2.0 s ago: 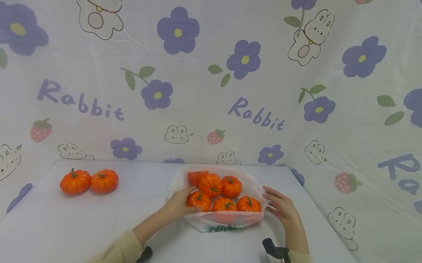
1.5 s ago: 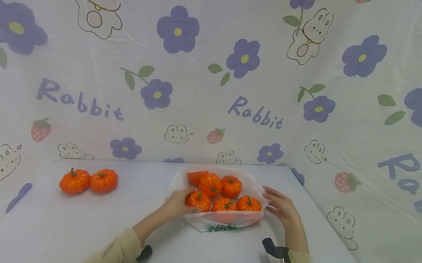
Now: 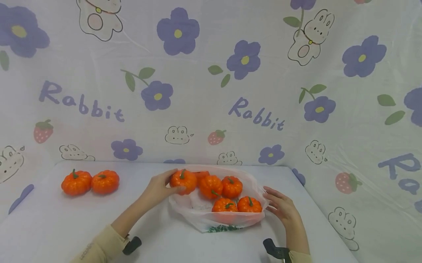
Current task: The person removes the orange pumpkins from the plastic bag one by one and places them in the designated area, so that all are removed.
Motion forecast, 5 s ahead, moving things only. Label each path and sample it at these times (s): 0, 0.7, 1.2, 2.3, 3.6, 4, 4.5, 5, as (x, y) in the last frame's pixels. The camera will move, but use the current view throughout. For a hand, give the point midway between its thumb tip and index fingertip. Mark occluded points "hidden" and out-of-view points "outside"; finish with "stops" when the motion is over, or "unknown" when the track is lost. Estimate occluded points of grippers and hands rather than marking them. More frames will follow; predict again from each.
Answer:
orange toy pumpkin: (183, 182) (162, 172) (146, 173) (133, 177) stops
left hand: (187, 175) (169, 167) (154, 167) (142, 171) (142, 170) (144, 167) (156, 165) (168, 166)

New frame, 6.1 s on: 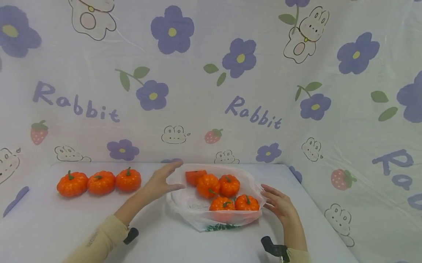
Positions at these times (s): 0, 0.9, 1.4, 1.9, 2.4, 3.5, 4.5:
orange toy pumpkin: (208, 186) (208, 186) (208, 186) (209, 186) (209, 186) (209, 185) (197, 180)
left hand: (190, 170) (206, 175) (210, 179) (212, 180) (212, 180) (210, 178) (199, 173)

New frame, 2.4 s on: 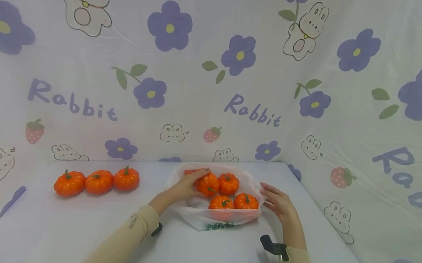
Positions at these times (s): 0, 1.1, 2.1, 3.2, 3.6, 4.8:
orange toy pumpkin: (208, 185) (208, 184) (196, 179) (169, 163) (158, 164) (154, 176)
left hand: (211, 179) (209, 177) (198, 172) (172, 159) (163, 159) (161, 168)

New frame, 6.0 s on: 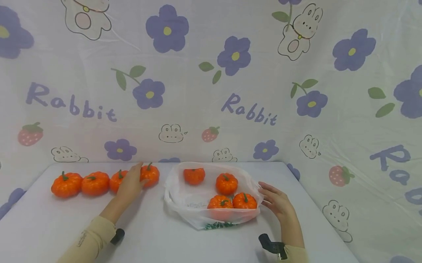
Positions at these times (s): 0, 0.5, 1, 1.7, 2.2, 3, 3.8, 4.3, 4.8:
orange toy pumpkin: (220, 205) (220, 205) (220, 205) (220, 205) (220, 205) (221, 206) (220, 205) (207, 199) (193, 190)
left hand: (155, 168) (165, 159) (184, 165) (203, 183) (211, 188) (219, 197) (219, 198) (208, 190) (195, 183)

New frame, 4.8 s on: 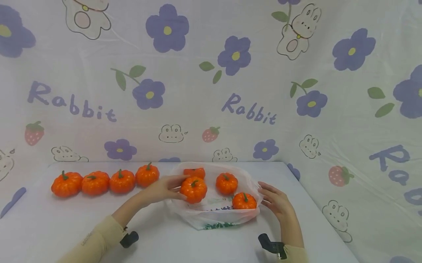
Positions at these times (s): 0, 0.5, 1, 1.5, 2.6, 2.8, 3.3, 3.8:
orange toy pumpkin: (193, 189) (176, 186) (153, 184) (122, 186) (69, 202) (65, 203) (61, 201) (61, 200)
left hand: (195, 182) (178, 178) (156, 177) (128, 179) (78, 193) (74, 194) (73, 191) (71, 182)

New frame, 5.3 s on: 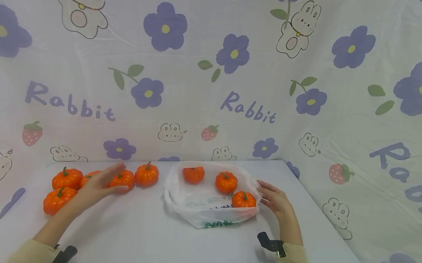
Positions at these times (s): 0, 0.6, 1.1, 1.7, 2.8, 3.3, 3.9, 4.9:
left hand: (138, 171) (162, 175) (181, 179) (199, 184) (233, 189) (240, 191) (243, 192) (238, 192)

